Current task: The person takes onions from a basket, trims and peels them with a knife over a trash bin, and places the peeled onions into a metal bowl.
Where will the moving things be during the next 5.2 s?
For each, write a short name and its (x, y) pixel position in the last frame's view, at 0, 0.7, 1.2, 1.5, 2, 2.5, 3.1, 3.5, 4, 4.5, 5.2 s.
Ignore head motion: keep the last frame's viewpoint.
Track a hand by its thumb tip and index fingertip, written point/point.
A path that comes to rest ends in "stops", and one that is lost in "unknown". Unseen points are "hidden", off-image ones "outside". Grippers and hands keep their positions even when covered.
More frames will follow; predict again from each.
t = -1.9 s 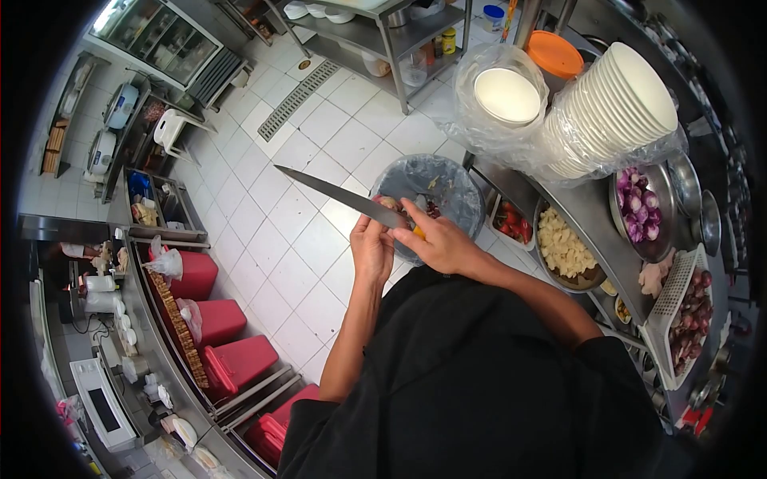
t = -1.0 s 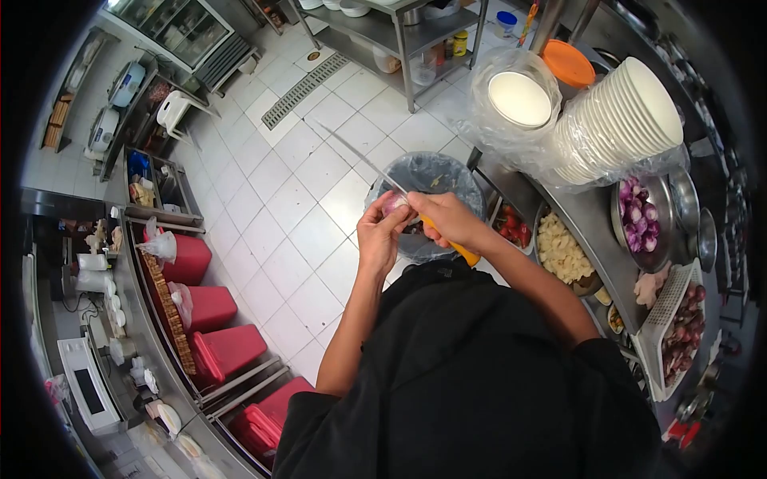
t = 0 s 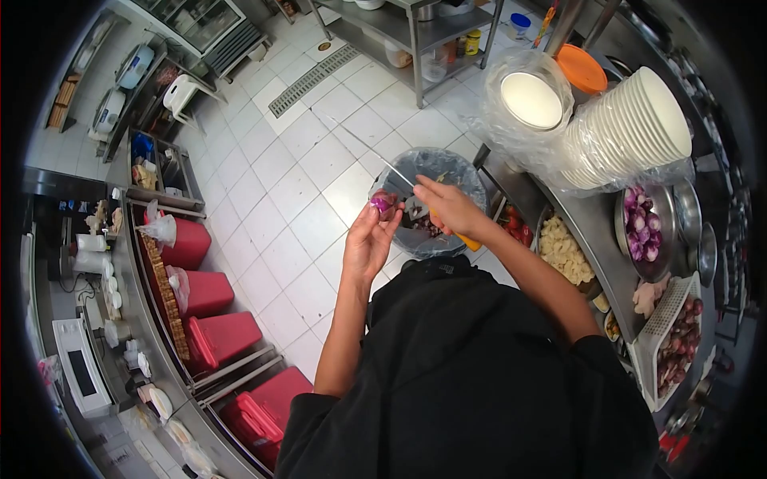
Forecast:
long knife with yellow handle: (400, 175) (373, 198) (386, 186) (398, 183) (399, 179) (371, 194) (381, 185) (400, 187) (380, 191) stops
left hand: (371, 202)/(384, 188) (379, 199)/(396, 186) (377, 199)/(392, 191) (377, 196)/(397, 197) (377, 199)/(385, 193) (379, 198)/(392, 194) (382, 200)/(392, 196) (383, 206)/(392, 190) (399, 209)/(394, 185) (397, 211)/(393, 191) (399, 209)/(394, 184)
right hand: (417, 186)/(417, 180) (413, 224)/(411, 184) (416, 209)/(407, 186) (422, 197)/(411, 187) (417, 190)/(418, 178) (406, 214)/(405, 180) (409, 206)/(404, 183) (419, 195)/(406, 190) (412, 209)/(414, 184) (410, 215)/(410, 188) (416, 216)/(414, 187)

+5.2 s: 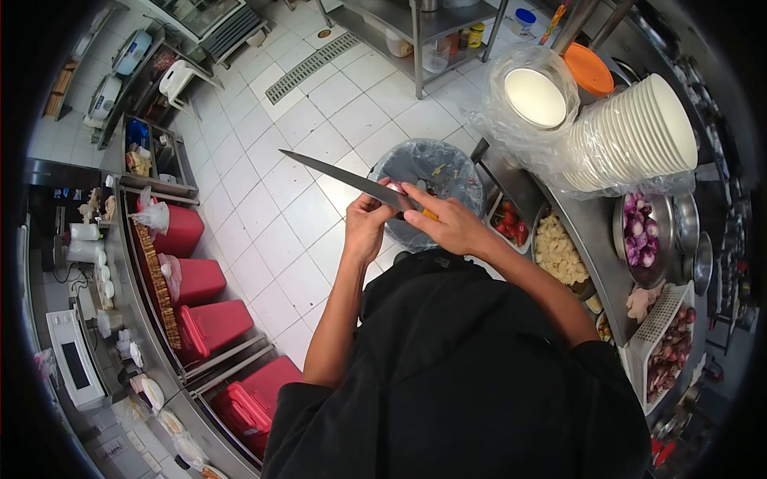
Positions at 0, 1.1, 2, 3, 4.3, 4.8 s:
long knife with yellow handle: (374, 189) (404, 169) (378, 181) (388, 178) (362, 190) (388, 176)
left hand: (394, 203)/(390, 177) (381, 203)/(379, 180) (387, 200)/(376, 180) (379, 204)/(378, 180) (377, 196)/(374, 178) (365, 196)/(383, 183)
right hand: (411, 212)/(411, 182) (422, 179)/(412, 181) (400, 196)/(400, 181) (408, 180)/(417, 207) (392, 211)/(397, 182) (406, 181)/(395, 196)

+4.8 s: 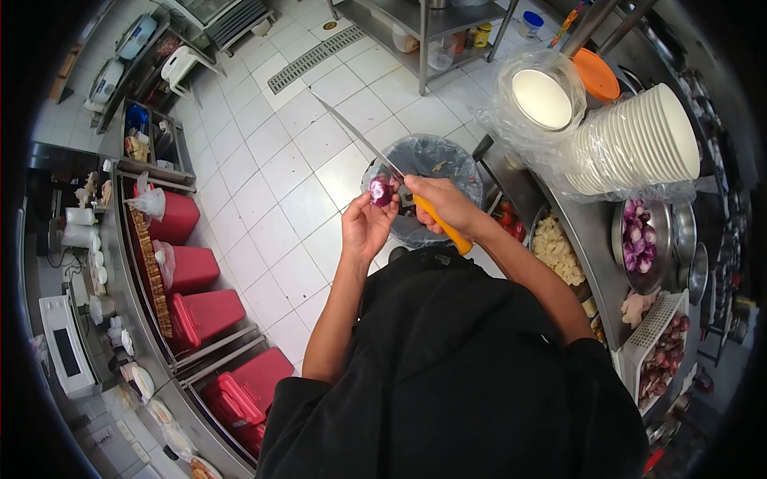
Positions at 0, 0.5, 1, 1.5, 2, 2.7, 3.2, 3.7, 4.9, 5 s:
long knife with yellow handle: (392, 168) (400, 163) (392, 166) (373, 177) (381, 165) (370, 172) (379, 171) (398, 155) (371, 170) (382, 168)
left hand: (367, 187)/(385, 175) (370, 185)/(390, 179) (375, 187)/(390, 182) (378, 185)/(391, 177) (386, 187)/(393, 176) (387, 185)/(391, 174) (388, 191)/(386, 173) (370, 187)/(372, 169) (380, 185)/(377, 170) (381, 187)/(378, 169)
right hand: (410, 174)/(398, 188) (417, 168)/(410, 186) (409, 176)/(413, 170) (398, 193)/(407, 167) (400, 180)/(401, 163) (401, 190)/(403, 159) (401, 186)/(396, 169) (411, 159)/(403, 170) (394, 185)/(395, 165) (399, 176)/(393, 166)

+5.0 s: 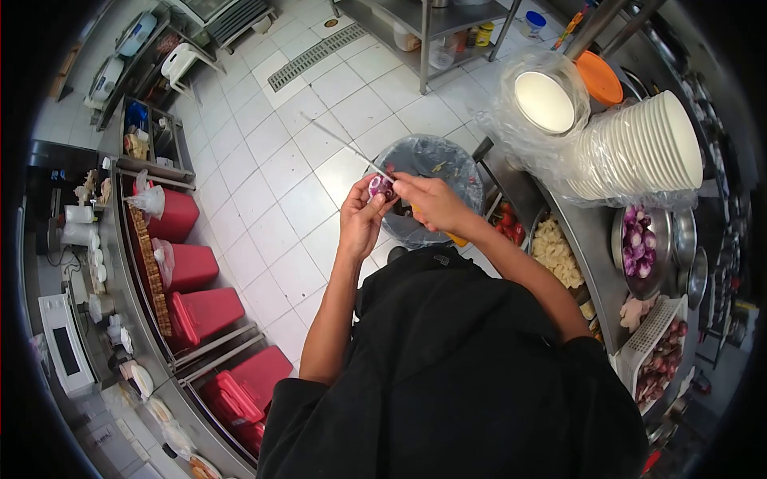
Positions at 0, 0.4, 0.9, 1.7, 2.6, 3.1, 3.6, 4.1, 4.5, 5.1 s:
long knife with yellow handle: (381, 171) (396, 161) (394, 157) (386, 165) (384, 163) (396, 159) (432, 193) (508, 272) (520, 355) (519, 383)
small red onion: (380, 188) (378, 189) (371, 191) (388, 191) (388, 186) (381, 184) (369, 195) (417, 218) (594, 279) hidden
left hand: (380, 189)/(378, 172) (369, 191)/(376, 172) (367, 193)/(365, 178) (391, 195)/(384, 180) (390, 194)/(380, 179) (373, 183)/(375, 171) (357, 191)/(371, 186) (423, 210)/(427, 202) (596, 284)/(603, 268) (668, 348)/(681, 340)
right hand: (398, 180)/(392, 169) (413, 167)/(402, 177) (408, 162)/(400, 176) (404, 180)/(405, 164) (404, 176)/(402, 154) (407, 166)/(408, 162) (437, 198)/(453, 189) (505, 290)/(509, 293) (520, 361)/(519, 364) (515, 382)/(505, 390)

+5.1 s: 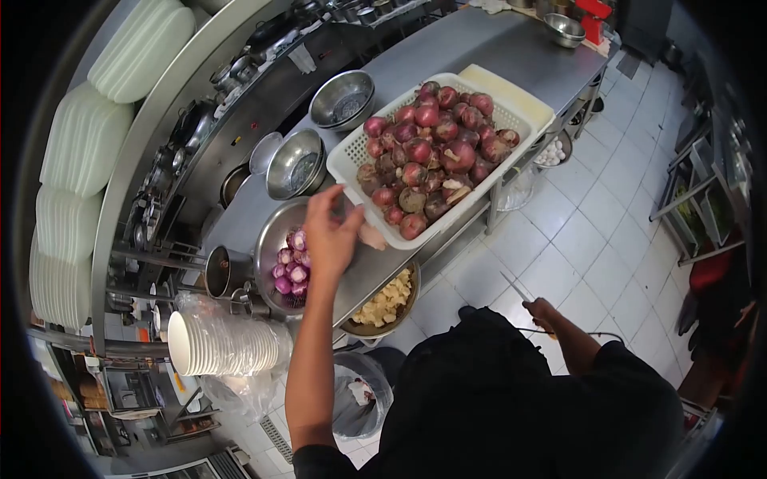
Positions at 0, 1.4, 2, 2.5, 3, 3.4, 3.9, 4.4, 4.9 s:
long knife with yellow handle: (523, 293) (420, 346) (301, 473) (284, 469) (280, 474) outside (280, 464) (291, 465) (298, 447)
small red onion: hidden (306, 420) (309, 467) (294, 458) (288, 461) (292, 467) (300, 459) (312, 461) (313, 469)
left hand: (360, 206)/(342, 184) (302, 423)/(295, 413) (312, 469)/(302, 463) (297, 459)/(288, 458) (294, 459)/(287, 465) (299, 468)/(292, 477) (301, 463)/(296, 460) (311, 465)/(308, 462) (308, 476)/(306, 465)
right hand: (521, 300)/(531, 310) (427, 353)/(440, 337) (322, 472)/(311, 454) (297, 462)/(291, 444) (292, 466)/(278, 449) (291, 473)/(283, 463) (285, 459)/(298, 461) (289, 458)/(306, 458) (294, 444)/(310, 442)

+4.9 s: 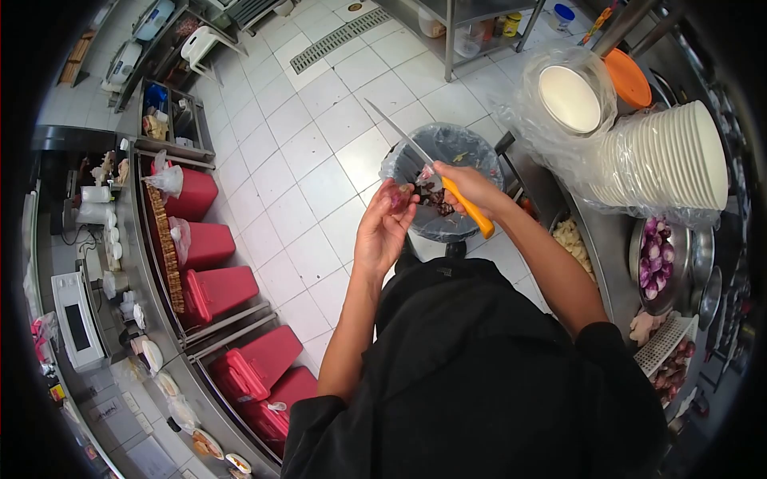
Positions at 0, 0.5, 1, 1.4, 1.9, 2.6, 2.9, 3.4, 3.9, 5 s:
long knife with yellow handle: (425, 159) (409, 182) (415, 196) (406, 183) (408, 175) (416, 181) (422, 178) (431, 173) (430, 161) (387, 183)
small red onion: (397, 198) (392, 188) (411, 190) (420, 196) (411, 198) (410, 193) (419, 194) (419, 191) (403, 197) (408, 188)
left hand: (385, 193)/(393, 174) (383, 184)/(388, 173) (406, 186)/(413, 178) (415, 195)/(419, 186) (411, 197)/(405, 178) (407, 186)/(406, 178) (416, 181)/(414, 177) (416, 186)/(412, 178) (388, 192)/(403, 183) (389, 185)/(407, 180)
right hand: (437, 158)/(437, 181) (438, 201)/(438, 184) (444, 224)/(453, 196) (434, 211)/(440, 186) (429, 196)/(427, 181) (432, 190)/(422, 200) (440, 189)/(432, 208) (447, 176)/(451, 204) (437, 160)/(442, 183) (424, 211)/(430, 182)

